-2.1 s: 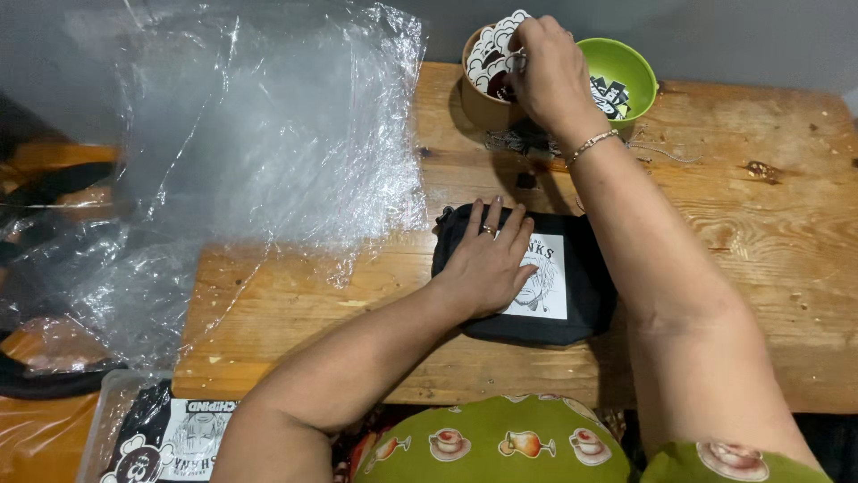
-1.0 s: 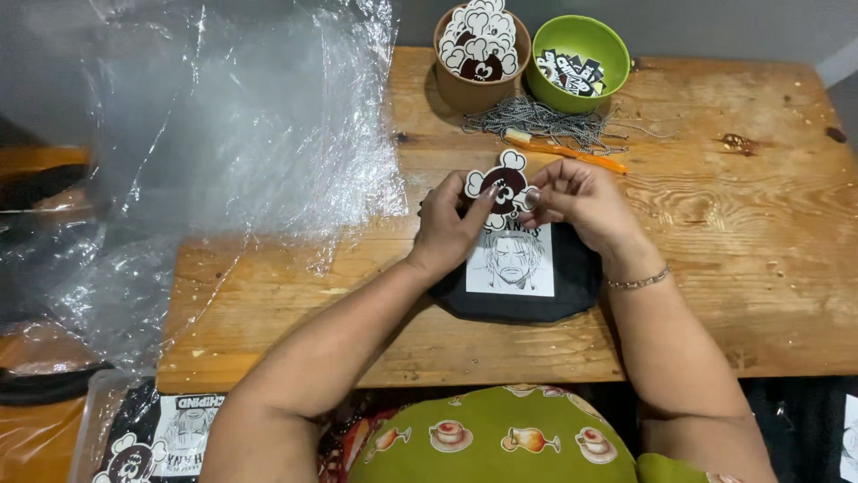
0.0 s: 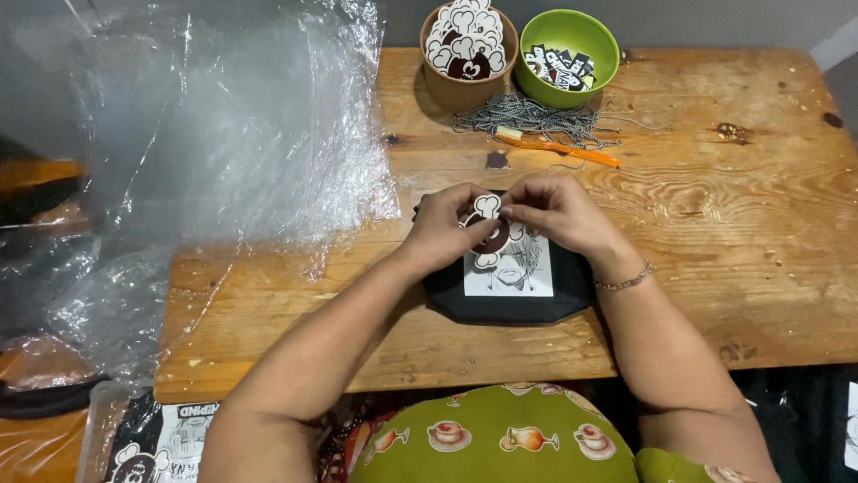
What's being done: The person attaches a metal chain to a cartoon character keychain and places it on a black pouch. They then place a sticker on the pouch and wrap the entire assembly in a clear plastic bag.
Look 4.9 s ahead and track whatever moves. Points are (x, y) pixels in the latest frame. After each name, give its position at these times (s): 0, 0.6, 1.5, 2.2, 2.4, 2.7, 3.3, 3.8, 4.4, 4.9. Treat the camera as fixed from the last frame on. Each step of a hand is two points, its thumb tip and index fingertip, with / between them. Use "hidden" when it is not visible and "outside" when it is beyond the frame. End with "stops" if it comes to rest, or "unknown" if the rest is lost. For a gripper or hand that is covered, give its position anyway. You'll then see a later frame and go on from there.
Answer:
metal ball chain: hidden hidden (540, 128) (572, 122) (566, 128) (567, 121) (564, 166) (503, 206) (490, 197) (496, 198)
left hand: (494, 220)/(496, 198) (489, 211)/(493, 203) (484, 208)/(480, 198) (484, 206)/(479, 203) (485, 207)/(480, 203) (484, 207)/(480, 204) (487, 207)/(487, 202) (486, 212)/(488, 191) (486, 209)/(485, 189) (491, 210)/(494, 192)
right hand: (503, 215)/(498, 210) (505, 202)/(504, 199) (538, 130)/(537, 122) (577, 100)/(585, 98) (585, 96)/(587, 94) (599, 102)/(605, 77) (603, 144)/(595, 136) (504, 212)/(497, 214) (498, 199)/(496, 197) (495, 203)/(505, 205)

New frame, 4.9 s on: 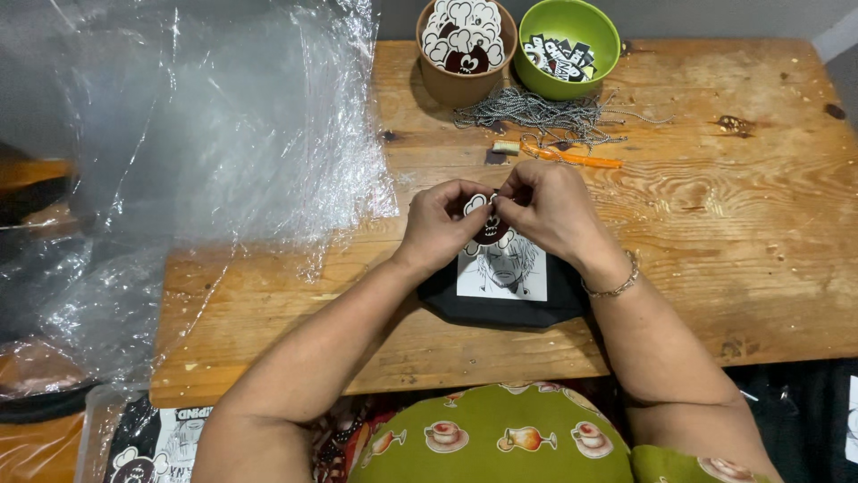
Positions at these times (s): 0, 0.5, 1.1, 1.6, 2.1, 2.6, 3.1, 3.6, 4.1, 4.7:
metal ball chain: (496, 196) (495, 197) (490, 197) (491, 199) (489, 199) (488, 202) (477, 196) (481, 190) (486, 197) (492, 197)
left hand: (491, 208)/(493, 190) (489, 207)/(494, 190) (485, 191)/(488, 187) (487, 194)/(487, 189) (483, 203)/(484, 181) (485, 208)/(480, 174) (453, 188)/(443, 161) (482, 199)/(466, 173) (466, 192)/(469, 174) (472, 190)/(478, 184)
right hand: (494, 201)/(505, 203) (503, 201)/(504, 197) (494, 204)/(493, 199) (491, 206)/(493, 201) (492, 210)/(488, 199) (490, 211)/(488, 200) (488, 218)/(485, 208) (490, 203)/(489, 196) (514, 208)/(507, 200) (513, 189)/(505, 189)

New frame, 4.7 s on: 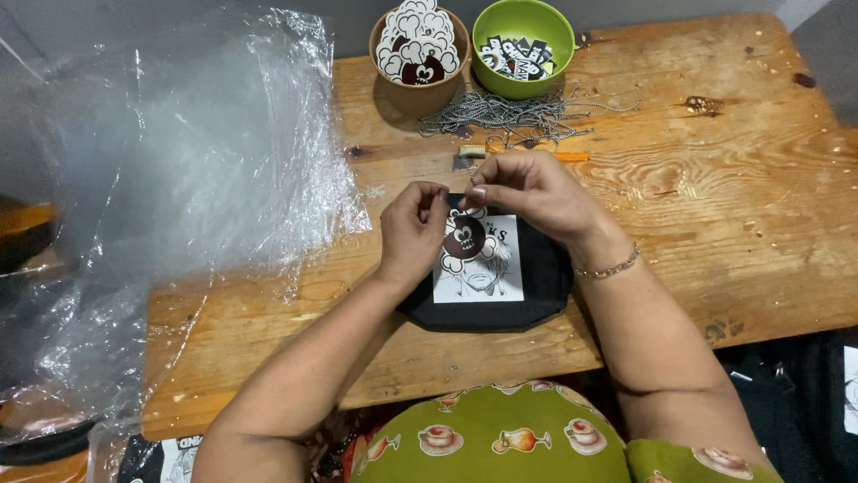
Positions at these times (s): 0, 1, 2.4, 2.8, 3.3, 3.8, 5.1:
skull-and-crossbones cartoon keychain charm: (464, 236) (465, 241) (571, 244) (511, 240) (498, 237) (509, 240) (521, 246)
metal ball chain: (456, 204) (441, 190) (509, 190) (475, 188) (484, 188) (486, 193) (496, 198)
black pouch with white printed patch: (481, 263) (481, 263) (470, 257) (458, 261) (459, 258) stops
left hand: (438, 198)/(445, 192) (431, 186)/(434, 179) (465, 236)/(435, 205) (458, 207)/(458, 185) (483, 170)/(484, 172) (491, 171)/(500, 160) (500, 177)/(490, 184)
right hand: (472, 196)/(464, 197) (451, 192)/(446, 188) (513, 215)/(520, 220) (476, 202)/(479, 201) (480, 199)/(485, 200) (484, 208)/(490, 208) (495, 216)/(503, 218)

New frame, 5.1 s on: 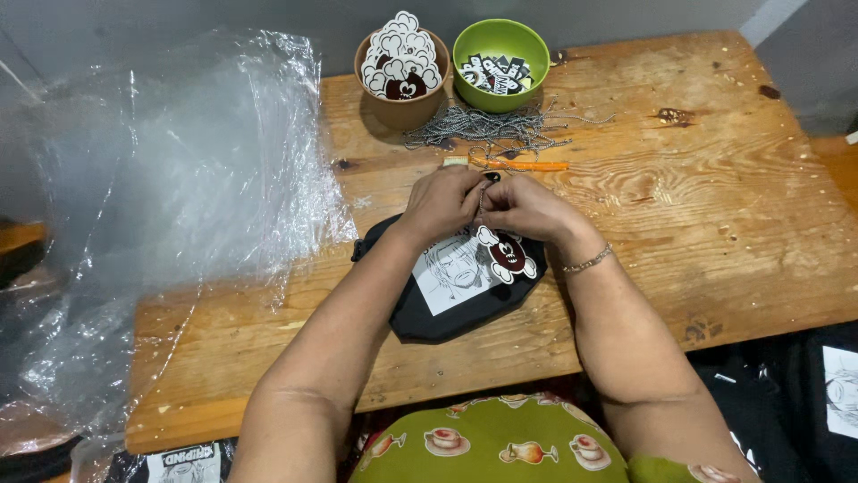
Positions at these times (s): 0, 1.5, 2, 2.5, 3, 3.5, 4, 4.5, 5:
skull-and-crossbones cartoon keychain charm: (507, 254) (507, 255) (505, 261) (506, 259) (508, 258) (503, 222) (504, 234) (496, 240) (493, 242)
metal ball chain: (481, 207) (474, 211) (469, 217) (471, 215) (473, 216) (492, 180) (494, 192) (489, 197) (487, 197)
left hand: (485, 186)/(475, 194) (473, 180)/(468, 190) (476, 184)/(479, 191) (469, 179)/(472, 187) (482, 187)/(476, 193) (470, 176)/(472, 180) (470, 187)/(471, 182) (459, 188)/(456, 182) (465, 200)/(470, 200)
right hand: (480, 225)/(489, 226) (477, 227)/(481, 231) (473, 238)/(481, 236) (473, 234)/(481, 233) (477, 233)/(484, 232) (494, 181)/(500, 181) (495, 202)/(499, 204) stops

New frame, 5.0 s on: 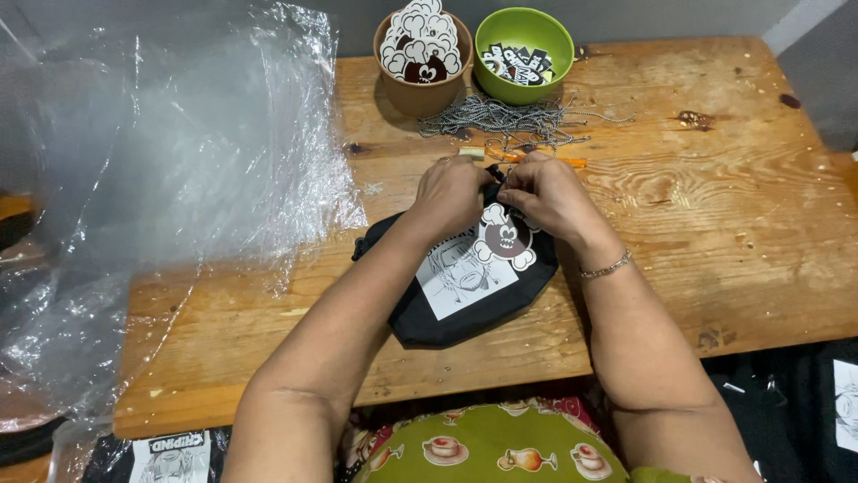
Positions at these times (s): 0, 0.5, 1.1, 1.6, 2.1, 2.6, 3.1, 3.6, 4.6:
left hand: (478, 193)/(484, 193) (489, 184)/(495, 182) (480, 192)/(483, 192) (481, 189)/(481, 194) (496, 186)/(496, 186) (484, 175)/(487, 187) (484, 192)/(489, 193) (490, 187)/(492, 189) (487, 180)/(486, 183)

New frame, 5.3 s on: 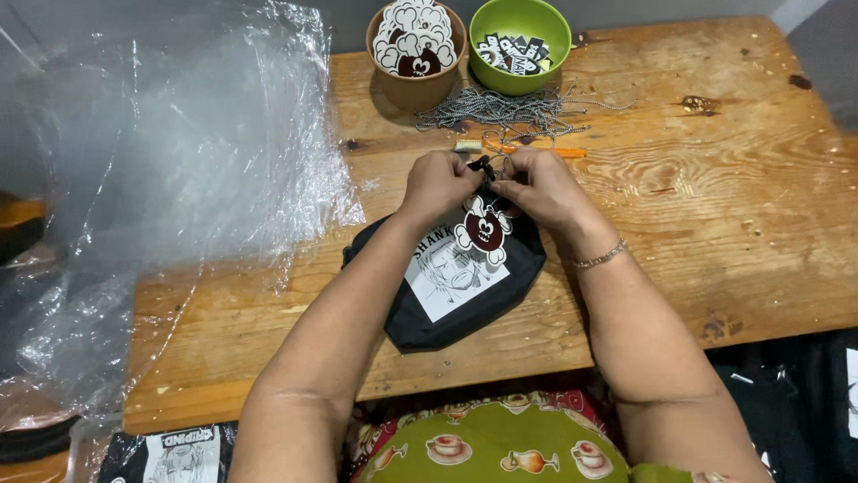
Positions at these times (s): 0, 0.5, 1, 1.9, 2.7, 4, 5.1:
left hand: (476, 177)/(470, 186) (474, 177)/(475, 177) (459, 171)/(455, 160) (482, 174)/(482, 162) (482, 174)/(483, 163) stops
right hand: (495, 191)/(503, 192) (497, 188)/(502, 188) (500, 186)/(506, 185) (485, 182)/(487, 171) (491, 177)/(493, 171) (502, 161)/(496, 150) (490, 172)/(485, 167)

